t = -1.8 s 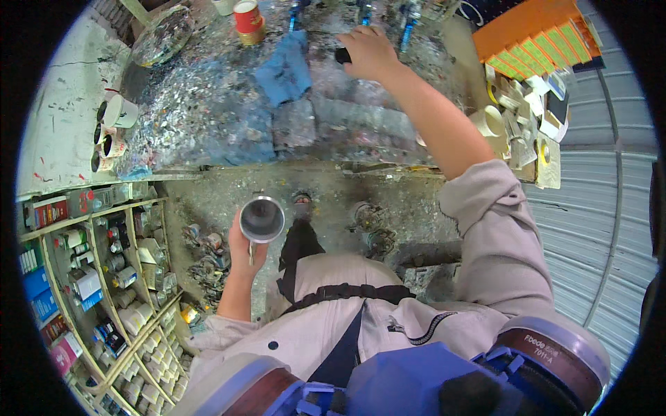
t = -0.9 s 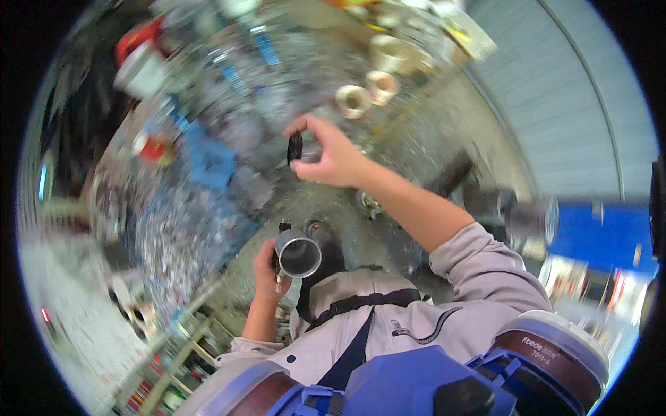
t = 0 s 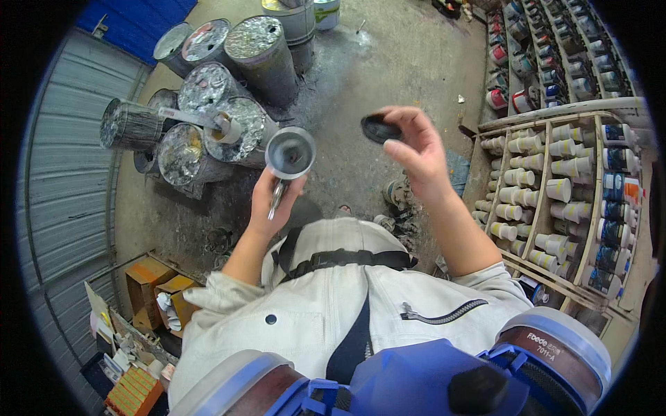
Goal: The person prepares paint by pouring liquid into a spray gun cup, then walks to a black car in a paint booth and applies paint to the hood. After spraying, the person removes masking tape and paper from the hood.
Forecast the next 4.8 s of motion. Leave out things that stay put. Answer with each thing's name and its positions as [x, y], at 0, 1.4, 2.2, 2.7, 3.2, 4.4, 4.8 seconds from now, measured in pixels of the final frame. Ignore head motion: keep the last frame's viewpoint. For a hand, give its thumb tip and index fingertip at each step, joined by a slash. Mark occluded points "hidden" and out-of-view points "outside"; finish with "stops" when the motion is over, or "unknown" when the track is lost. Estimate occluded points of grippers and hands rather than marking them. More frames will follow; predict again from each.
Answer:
spray gun with metal cup: [286, 166] outside outside outside hidden hidden hidden
black round cup lid: [381, 129] outside outside outside hidden hidden hidden
left hand: [299, 178]/[302, 173] outside outside outside unknown
right hand: [384, 147]/[389, 118] outside outside outside outside outside outside

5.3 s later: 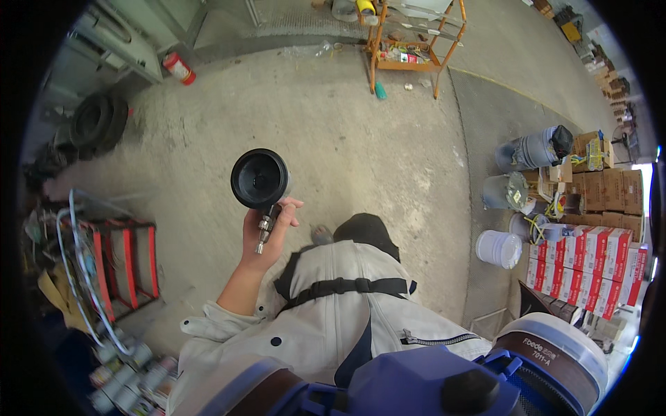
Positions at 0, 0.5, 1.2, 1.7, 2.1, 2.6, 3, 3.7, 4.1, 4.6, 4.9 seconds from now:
spray gun with metal cup: [267, 208] [273, 18] outside outside outside outside hidden hidden hidden hidden [88, 23]
black round cup lid: [259, 178] [268, 5] outside outside outside outside hidden hidden hidden hidden hidden
left hand: [288, 206]/[290, 201] [287, 22]/[285, 19] outside outside outside outside outside [141, 6]/[144, 8] [138, 9]/[143, 11] [107, 41]/[109, 43] [89, 51]/[90, 51]
right hand: [427, 290]/[429, 293] [371, 80]/[375, 85] outside outside outside outside unknown

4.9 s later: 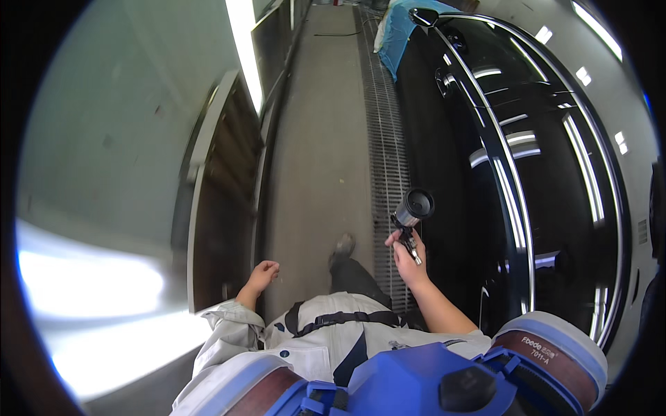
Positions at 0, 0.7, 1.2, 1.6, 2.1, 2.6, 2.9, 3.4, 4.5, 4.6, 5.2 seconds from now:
spray gun with metal cup: [406, 223] [383, 50] [375, 11] outside outside outside outside outside [365, 20] [365, 20] [360, 16]
black round cup lid: [419, 204] [388, 40] [381, 5] outside outside outside outside outside [370, 18] [370, 17] [363, 10]
gray air hose: [341, 34] [341, 34] [341, 34] [341, 34] [341, 34] [341, 34] [341, 34] [341, 34] [356, 26] [356, 25] [362, 12]
left hand: [275, 262]/[275, 264] [277, 190]/[275, 196] [308, 54]/[305, 58] [307, 45]/[305, 48] [310, 7]/[308, 10] outside outside outside [345, 28]/[347, 28] [344, 28]/[347, 28] [344, 3]/[351, 5]
right hand: [395, 239]/[393, 232] [383, 60]/[378, 54] [373, 15]/[370, 13] outside outside outside outside outside [363, 19]/[364, 21] [364, 19]/[364, 21] [359, 15]/[360, 17]

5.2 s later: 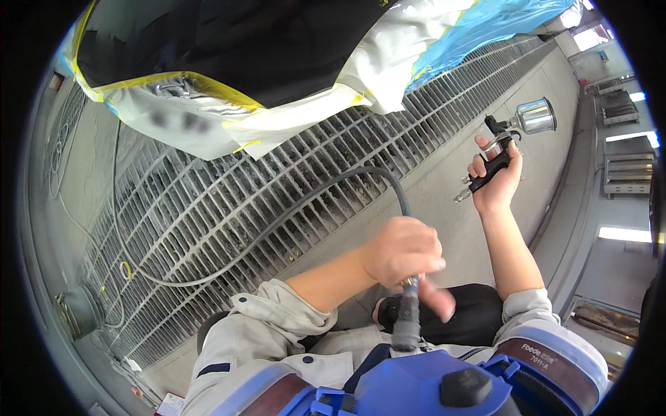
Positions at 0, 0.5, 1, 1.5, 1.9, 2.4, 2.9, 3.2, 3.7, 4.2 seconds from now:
spray gun with metal cup: [506, 135] [515, 134] [496, 132] [463, 132] [447, 132] [419, 147] [394, 145] stops
black round cup lid: [551, 113] [559, 120] [534, 109] [485, 106] [462, 98] [423, 108] [404, 107] stops
gray air hose: [323, 187] [318, 197] [315, 196] [301, 240] [317, 271] [277, 264] [267, 234] [263, 245] [360, 270] [360, 271]
left hand: [435, 318]/[436, 261] [441, 213]/[442, 225] [443, 206]/[437, 216] [438, 196]/[441, 220] [438, 251]/[440, 257] [372, 287]/[348, 280] [380, 192]/[386, 193] [385, 198]/[389, 200] [389, 202]/[394, 202] [391, 203]/[395, 201]
right hand: [512, 143]/[496, 139] [498, 140]/[498, 140] [478, 145]/[479, 138] [452, 148]/[449, 142] [455, 131]/[439, 138] [433, 143]/[411, 165] [406, 143]/[388, 158] [407, 144]/[389, 162] [405, 143]/[390, 166] [406, 144]/[393, 166]

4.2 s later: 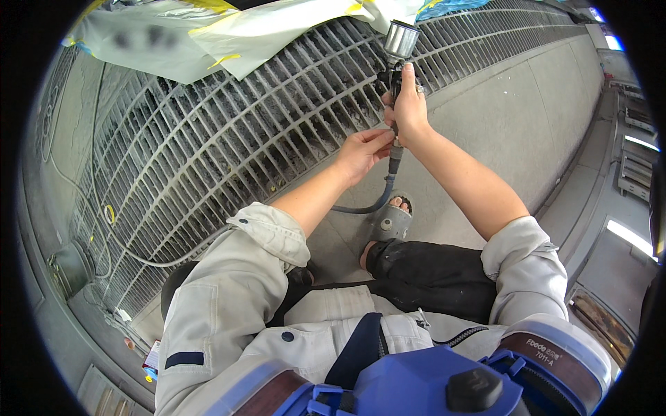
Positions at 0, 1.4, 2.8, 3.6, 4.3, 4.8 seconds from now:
spray gun with metal cup: [395, 67] [400, 69] [393, 67] [397, 16] [311, 28] [336, 31]
black round cup lid: [406, 24] [410, 29] [399, 32] outside outside outside
gray air hose: [349, 210] [352, 212] [342, 207] [322, 189] [287, 190] [292, 197]
left hand: [388, 133]/[394, 132] [391, 136]/[397, 136] [417, 126]/[429, 104] [306, 202]/[290, 201] [270, 205]/[257, 210] [271, 212]/[261, 214]
right hand: [409, 66]/[392, 90] [411, 70]/[393, 94] [378, 97]/[383, 74] [465, 39]/[370, 18] [326, 58]/[307, 30] [373, 54]/[329, 37]

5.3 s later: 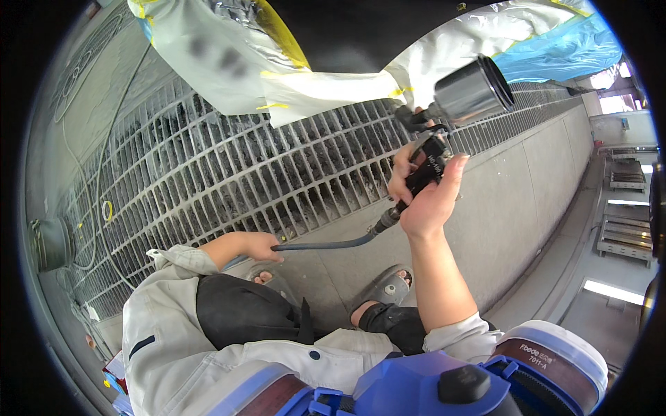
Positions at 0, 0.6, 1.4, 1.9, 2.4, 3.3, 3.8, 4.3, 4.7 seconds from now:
spray gun with metal cup: [435, 127] [427, 132] [448, 138] [406, 135] [422, 127] [423, 150] [422, 158] stops
black round cup lid: [497, 83] [487, 95] [504, 115] [461, 97] [472, 93] [441, 121] [442, 131] stops
gray air hose: [302, 246] [299, 244] [301, 243] [292, 246] [293, 248] [304, 260] [300, 258] stops
white masking paper strip with yellow tape: [323, 92] [323, 92] [323, 92] [323, 92] [323, 92] [323, 92] [323, 92] [336, 89] [340, 115]
left hand: [282, 261]/[266, 261] [277, 263]/[262, 262] [279, 263]/[262, 261] [272, 267]/[260, 264] [274, 267]/[261, 265] [282, 269]/[270, 268] [281, 174]/[279, 174] [282, 112]/[279, 110] [338, 154]/[338, 151]
right hand: [467, 155]/[417, 125] [450, 163]/[411, 127] [467, 165]/[422, 160] [428, 167]/[382, 140] [445, 153]/[396, 140] [432, 157]/[406, 173] [432, 164]/[402, 175] [427, 164]/[397, 176] [427, 165]/[395, 177]

